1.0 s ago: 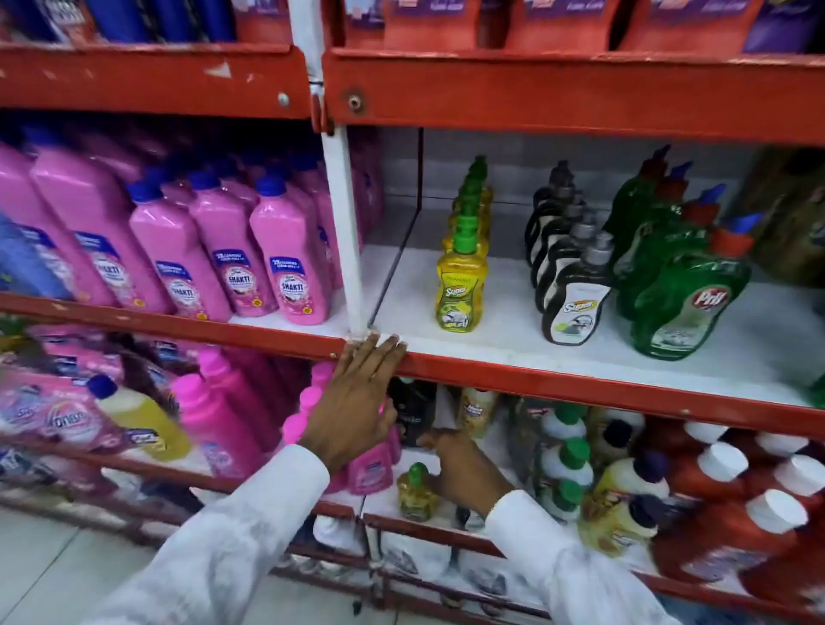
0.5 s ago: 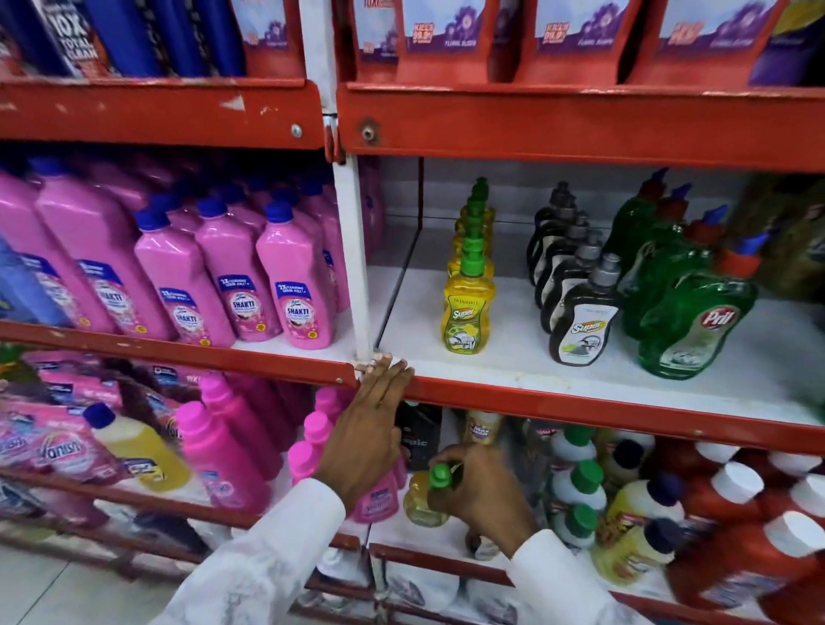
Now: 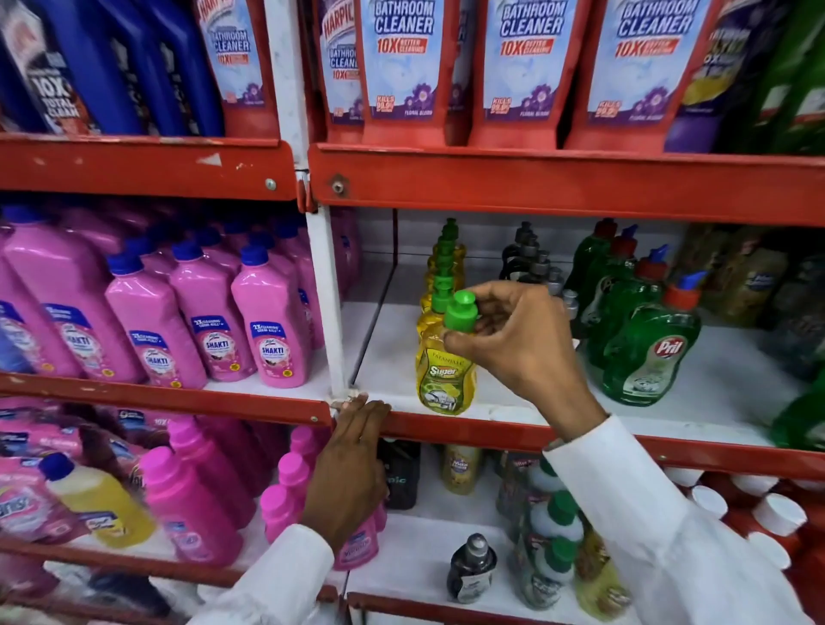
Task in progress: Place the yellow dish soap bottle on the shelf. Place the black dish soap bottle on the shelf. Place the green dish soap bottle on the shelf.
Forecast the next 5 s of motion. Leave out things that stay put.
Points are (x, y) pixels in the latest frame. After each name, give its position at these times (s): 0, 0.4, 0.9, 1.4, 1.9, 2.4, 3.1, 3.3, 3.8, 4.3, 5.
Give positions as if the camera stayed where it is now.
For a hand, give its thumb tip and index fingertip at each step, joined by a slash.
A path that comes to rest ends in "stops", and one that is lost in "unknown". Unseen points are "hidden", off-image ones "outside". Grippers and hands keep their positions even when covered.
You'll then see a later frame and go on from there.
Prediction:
black dish soap bottle with grey cap: (472, 571) (472, 571) (472, 571) (476, 568) (561, 476) (570, 376) (556, 371) stops
green Pril dish soap bottle: (803, 417) (803, 417) (803, 417) (803, 417) (803, 417) (803, 417) (803, 417) (803, 417) outside (748, 374) (705, 380)
left hand: (371, 466)/(384, 405) (390, 493)/(383, 411) (447, 474)/(451, 420) (464, 465)/(465, 418) (486, 465)/(491, 420) (504, 466)/(497, 419) (562, 489)/(556, 431) (598, 496)/(594, 433) (608, 490)/(600, 434) (610, 489)/(603, 431) (658, 432)/(636, 391)
right hand: (442, 338)/(453, 309) (420, 344)/(437, 318) (508, 416)/(504, 402) (475, 564)/(463, 540) (556, 462)/(566, 422) (565, 347)/(581, 315) (623, 381)/(637, 349) (734, 420)/(773, 396) (793, 406)/outside (654, 401)/(713, 376) (690, 433)/(692, 387)

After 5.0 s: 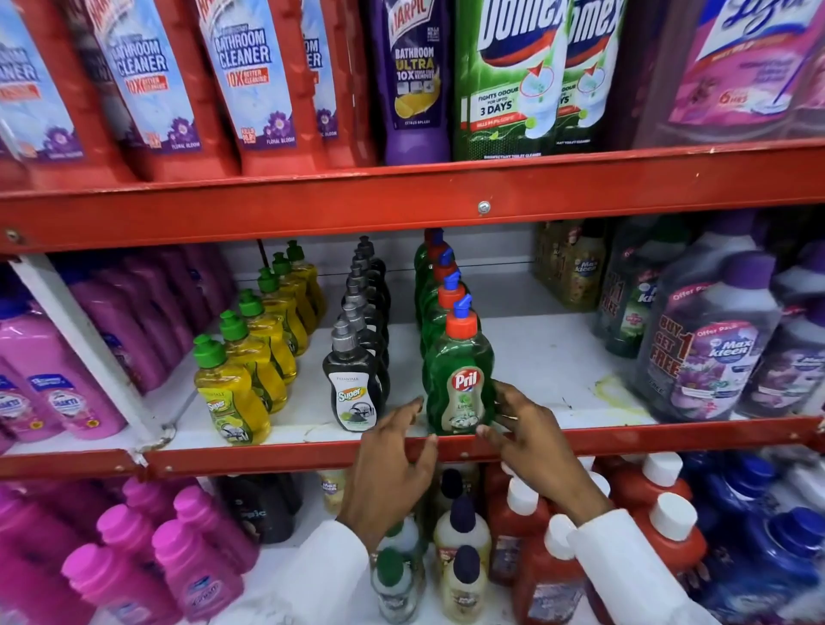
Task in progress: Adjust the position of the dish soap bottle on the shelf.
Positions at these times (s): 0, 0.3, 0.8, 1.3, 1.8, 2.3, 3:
left hand: (437, 433)/(425, 394) (445, 424)/(431, 389) (445, 423)/(431, 383) (342, 420)/(333, 386) (351, 421)/(343, 394) (349, 421)/(341, 392) (218, 435)/(225, 399)
right hand: (476, 428)/(480, 382) (473, 415)/(478, 381) (473, 419)/(480, 384) (374, 420)/(373, 385) (374, 411)/(376, 388) (368, 414)/(377, 388) (235, 433)/(245, 396)

